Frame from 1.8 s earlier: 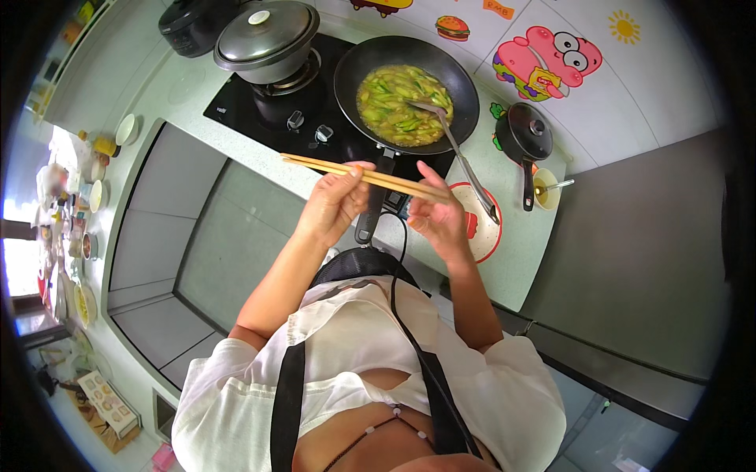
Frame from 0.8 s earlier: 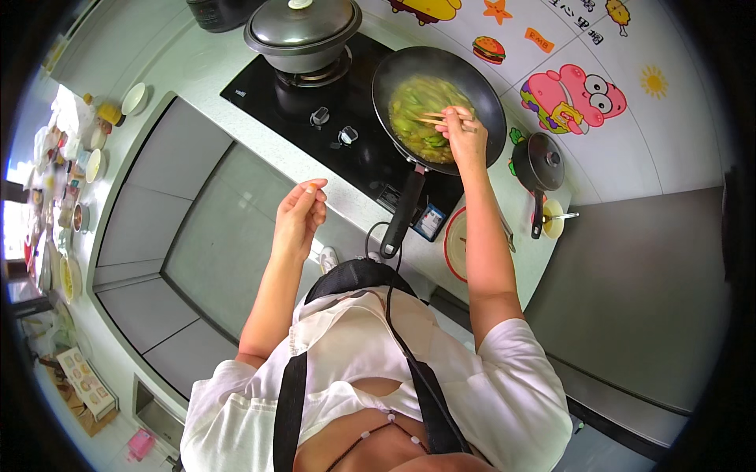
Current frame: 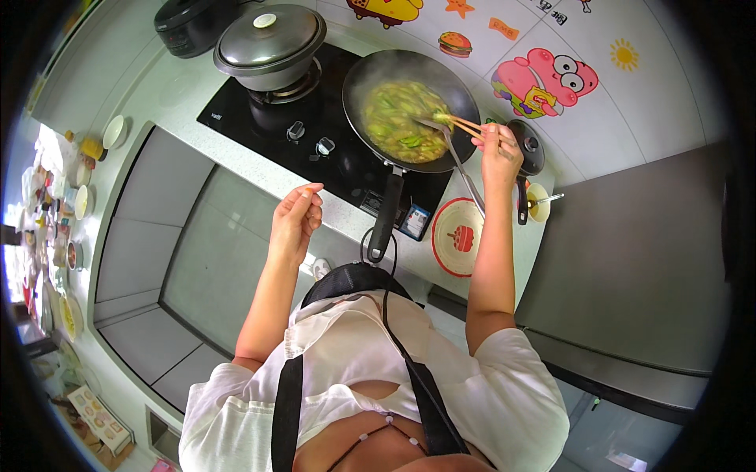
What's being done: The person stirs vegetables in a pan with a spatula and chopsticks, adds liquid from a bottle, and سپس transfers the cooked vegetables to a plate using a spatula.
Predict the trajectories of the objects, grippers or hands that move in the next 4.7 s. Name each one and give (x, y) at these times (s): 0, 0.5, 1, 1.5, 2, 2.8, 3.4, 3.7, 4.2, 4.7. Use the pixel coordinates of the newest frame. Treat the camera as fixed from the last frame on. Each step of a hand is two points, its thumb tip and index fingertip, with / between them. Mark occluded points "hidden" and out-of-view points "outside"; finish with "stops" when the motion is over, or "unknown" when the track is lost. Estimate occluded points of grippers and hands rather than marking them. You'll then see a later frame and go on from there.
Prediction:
wooden chopsticks: (475, 130) (473, 136) (492, 170) (519, 321) (517, 344) (552, 302) (506, 144) (480, 129) (500, 133) (482, 131)
green vegetable slice: (443, 118) (441, 123) (414, 143) (438, 389) (439, 399) hidden hidden hidden hidden hidden
left hand: (307, 189)/(320, 187) (304, 191)/(318, 190) (268, 202)/(278, 198) (268, 197)/(279, 194) (272, 191)/(283, 187) (308, 173)/(319, 169) (343, 166)/(352, 163) (339, 169)/(348, 166) (329, 173)/(339, 170) (325, 175)/(333, 172)
right hand: (491, 125)/(482, 129) (494, 132)/(484, 135) (552, 179)/(529, 172) (591, 211)/(570, 233) (598, 229)/(576, 252) (606, 231)/(595, 243) (523, 143)/(514, 143) (488, 124)/(481, 126) (515, 125)/(506, 126) (490, 122)/(482, 128)

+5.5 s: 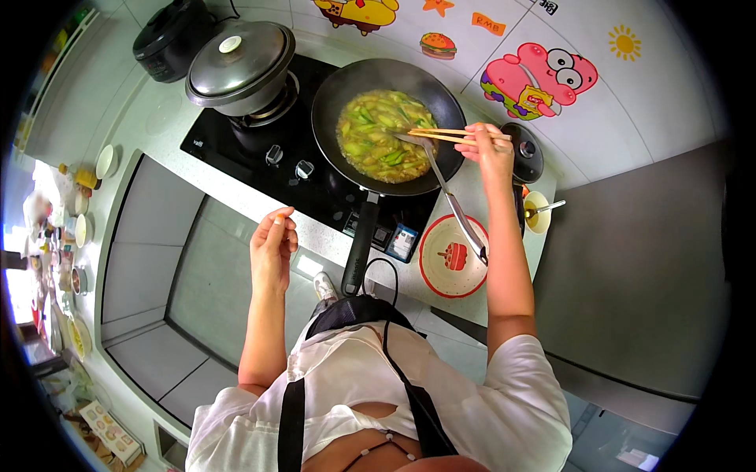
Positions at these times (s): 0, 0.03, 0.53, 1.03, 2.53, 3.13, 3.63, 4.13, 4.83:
wooden chopsticks: (459, 136) (461, 136) (475, 131) (469, 127) (463, 169) (468, 323) (475, 452) (518, 317) (465, 240)
small yellowish food piece: hidden hidden hidden hidden (395, 135) (401, 336) hidden hidden hidden
left hand: (280, 214)/(292, 210) (280, 214)/(291, 210) (277, 216)/(287, 211) (269, 225)/(280, 220) (259, 220)/(270, 216) (260, 221)/(271, 218) (268, 237)/(280, 232) (278, 268)/(290, 260) (273, 326)/(279, 319)
right hand: (480, 123)/(468, 128) (482, 122)/(470, 128) (493, 117)/(482, 123) (487, 111)/(476, 119) (520, 178)/(499, 176) (557, 261)/(533, 280) (575, 343)/(544, 376) (550, 332)/(541, 326) (453, 262)/(451, 249)

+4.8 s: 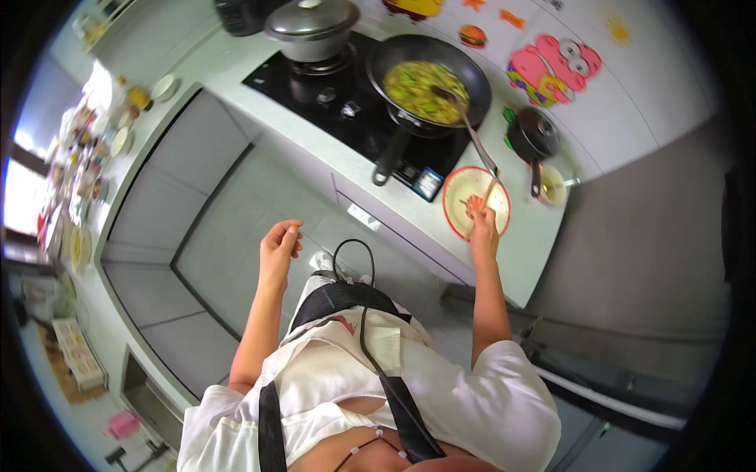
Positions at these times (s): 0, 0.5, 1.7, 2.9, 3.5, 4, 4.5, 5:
wooden chopsticks: (486, 198) (471, 201) hidden hidden hidden hidden (470, 198) (470, 198)
handful of chopped garlic: hidden hidden (102, 151) (132, 149) (139, 150) (132, 141) (142, 126) (301, 120)
left hand: (294, 228)/(301, 226) (224, 226)/(232, 221) (90, 223)/(94, 219) (99, 177)/(103, 175) (101, 176)/(105, 175) (104, 173)/(109, 170) (137, 132)/(149, 129) (252, 103)/(263, 104)
right hand: (473, 219)/(472, 206) (432, 194)/(426, 193) (122, 139)/(120, 139) (135, 145)/(137, 144) (138, 152)/(138, 146) (124, 139)/(126, 138) (127, 122)/(130, 121) (288, 97)/(292, 96)

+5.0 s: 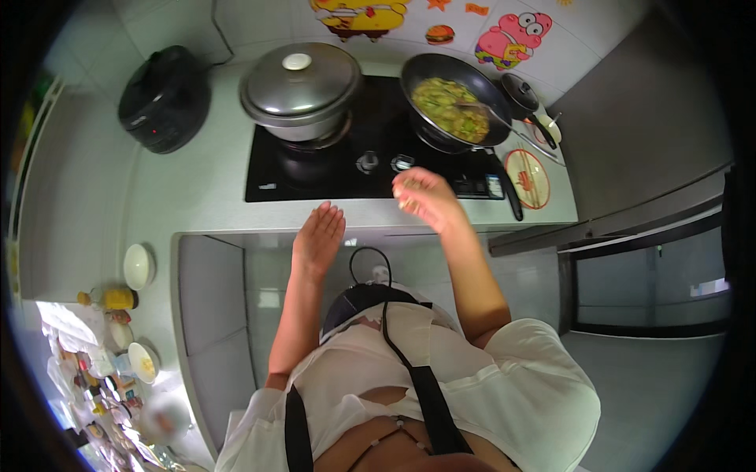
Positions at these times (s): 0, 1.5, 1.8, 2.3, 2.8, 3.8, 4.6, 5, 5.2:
metal spatula: (510, 126) (510, 126) (511, 125) (523, 114) (530, 102) (516, 109) (505, 102) (512, 80) (490, 78)
handful of chopped garlic: (403, 198) (455, 122) (455, 122) (455, 122) (455, 122) hidden hidden hidden hidden
left hand: (314, 211)/(327, 205) (314, 200)/(326, 189) (358, 179)/(368, 172) (367, 191)/(378, 186) (369, 197)/(381, 192) (408, 212)/(412, 203) (409, 208)/(414, 200) (409, 216)/(414, 208) (412, 217)/(417, 209)
right hand: (399, 185)/(398, 180) (511, 89)/(511, 83) (509, 127)/(506, 116) (539, 133)/(542, 126) (550, 89)/(548, 93) (529, 94)/(524, 95) (520, 101)/(515, 100) (517, 84)/(519, 79) (503, 90)/(496, 82)

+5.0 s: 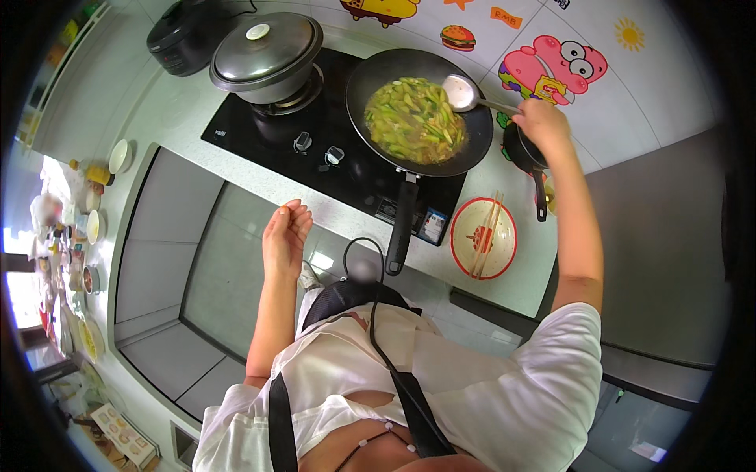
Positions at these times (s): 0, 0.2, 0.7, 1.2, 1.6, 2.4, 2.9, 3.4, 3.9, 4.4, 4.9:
metal spatula: (496, 106) (457, 91) (495, 145) (484, 119) (456, 146) (494, 123) (461, 148) hidden hidden hidden hidden
sliced green vegetables: (413, 120) (412, 117) (425, 129) (416, 119) (413, 119) (415, 119) (413, 121) (390, 119) stops
left hand: (282, 208)/(296, 203) (283, 209)/(297, 205) (298, 204)/(312, 201) (287, 206)/(301, 202) (293, 204)/(308, 200) (283, 208)/(297, 204) (269, 207)/(283, 203) (185, 219)/(195, 211) (121, 306)/(124, 296) (100, 301)/(101, 293) (87, 285)/(88, 279)
right hand: (516, 119)/(523, 114) (487, 118)/(482, 105) (552, 179)/(532, 162) (522, 155)/(505, 134) (510, 176)/(485, 158) (526, 164)/(511, 143) (479, 195)/(470, 169) (390, 169)/(395, 148) (136, 209)/(129, 206) (83, 221)/(70, 226) (95, 224)/(96, 223)

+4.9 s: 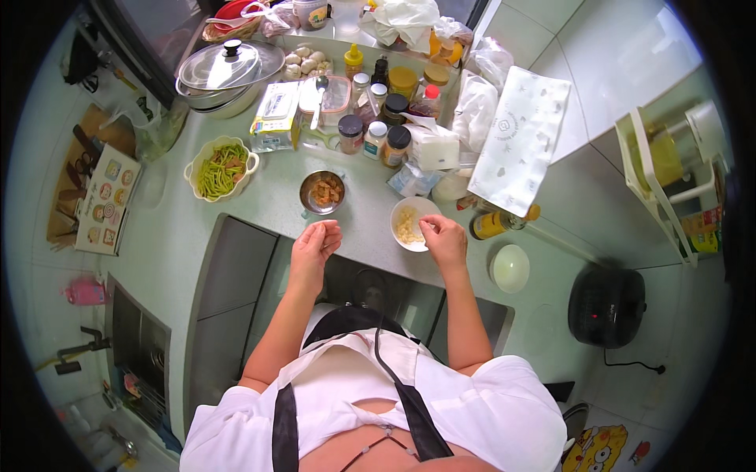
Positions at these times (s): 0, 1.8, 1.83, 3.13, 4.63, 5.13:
sauce bottle with yellow label and cap: (499, 222) (501, 221) (502, 222) outside outside outside
left hand: (321, 224)/(333, 222) (362, 188)/(373, 191) (364, 191)/(375, 195) outside outside outside
right hand: (425, 222)/(425, 220) (489, 220)/(511, 233) (489, 218)/(510, 229) outside outside outside

